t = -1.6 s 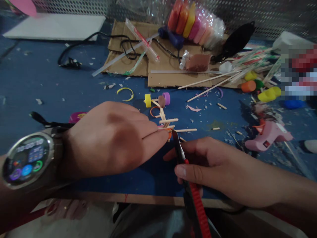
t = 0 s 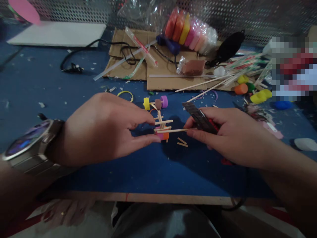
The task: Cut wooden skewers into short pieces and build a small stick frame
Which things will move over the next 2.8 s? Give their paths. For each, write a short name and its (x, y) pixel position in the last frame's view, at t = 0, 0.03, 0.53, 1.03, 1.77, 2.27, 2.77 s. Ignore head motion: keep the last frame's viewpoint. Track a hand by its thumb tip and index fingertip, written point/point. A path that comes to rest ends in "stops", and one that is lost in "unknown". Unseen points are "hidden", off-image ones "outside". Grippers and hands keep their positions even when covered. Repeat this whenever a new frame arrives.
left hand: (168, 134)/(152, 131) (169, 134)/(153, 131) (168, 131)/(156, 135) (166, 135)/(159, 135) unknown
right hand: (185, 131)/(188, 132) (186, 130)/(188, 132) (186, 128)/(188, 131) (186, 128)/(187, 132) (185, 126)/(184, 130) (185, 123)/(187, 130) (184, 122)/(186, 130)

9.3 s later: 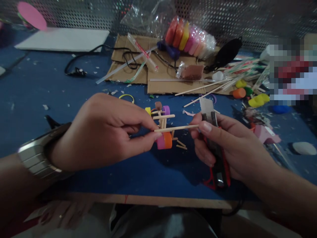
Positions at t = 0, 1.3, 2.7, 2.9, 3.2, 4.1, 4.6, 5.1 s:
red and black utility knife: (215, 145) (217, 139) (226, 139) (225, 140) (224, 143) (211, 172) (203, 178) (200, 179)
wooden skewer piece: (180, 128) (182, 132) (185, 133) (185, 136) (183, 145) (181, 132) (185, 132) (185, 133)
stick frame model with bottle-cap wheels: (162, 124) (165, 127) hidden (145, 110) stops
left hand: (162, 131)/(153, 136) (165, 136)/(158, 137) unknown
right hand: (194, 123)/(195, 131) (189, 134)/(195, 132) (196, 138)/(202, 133) (194, 142)/(202, 137) (190, 149)/(198, 143) (197, 139)/(182, 165) (191, 142)/(179, 173) (185, 142)/(176, 172)

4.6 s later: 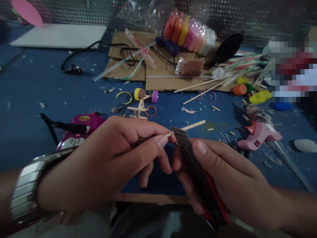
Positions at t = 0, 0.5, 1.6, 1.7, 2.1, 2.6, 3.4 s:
red and black utility knife: (199, 177) (196, 177) (197, 173) (197, 173) (200, 174) (263, 153) (259, 150)
wooden skewer piece: (182, 130) (182, 130) (184, 126) (184, 127) (187, 128) (187, 130) (202, 171)
left hand: (171, 144)/(175, 167) (174, 141)/(172, 168) (174, 138)/(170, 166) (174, 139)/(168, 168) (171, 143)/(166, 170) (172, 140)/(176, 157) (212, 164)/(197, 172)
right hand: (187, 139)/(176, 171) (181, 139)/(173, 170) (181, 139)/(175, 169) (180, 140)/(176, 169) (180, 143)/(180, 169) (231, 139)/(231, 157) (215, 153)/(209, 142)

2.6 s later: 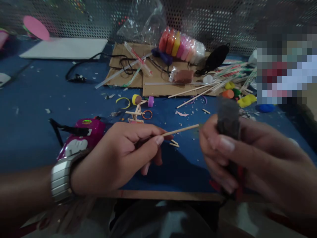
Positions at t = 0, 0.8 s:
red and black utility knife: (229, 145) (235, 145)
wooden skewer piece: (177, 131) (191, 167)
left hand: (164, 140)/(167, 154) (198, 160)/(187, 168)
right hand: (205, 136)/(210, 151) (200, 150)/(196, 141)

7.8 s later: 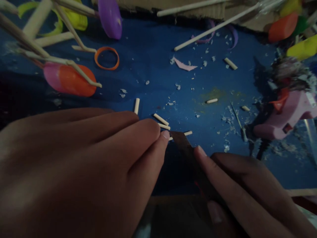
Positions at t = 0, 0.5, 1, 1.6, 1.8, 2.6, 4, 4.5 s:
red and black utility knife: (206, 185) (209, 186) (213, 188) (205, 193) (205, 194) (197, 172) (195, 165) (192, 170)
wooden skewer piece: hidden (172, 139) (175, 139) (176, 138) (176, 139) (181, 140) stops

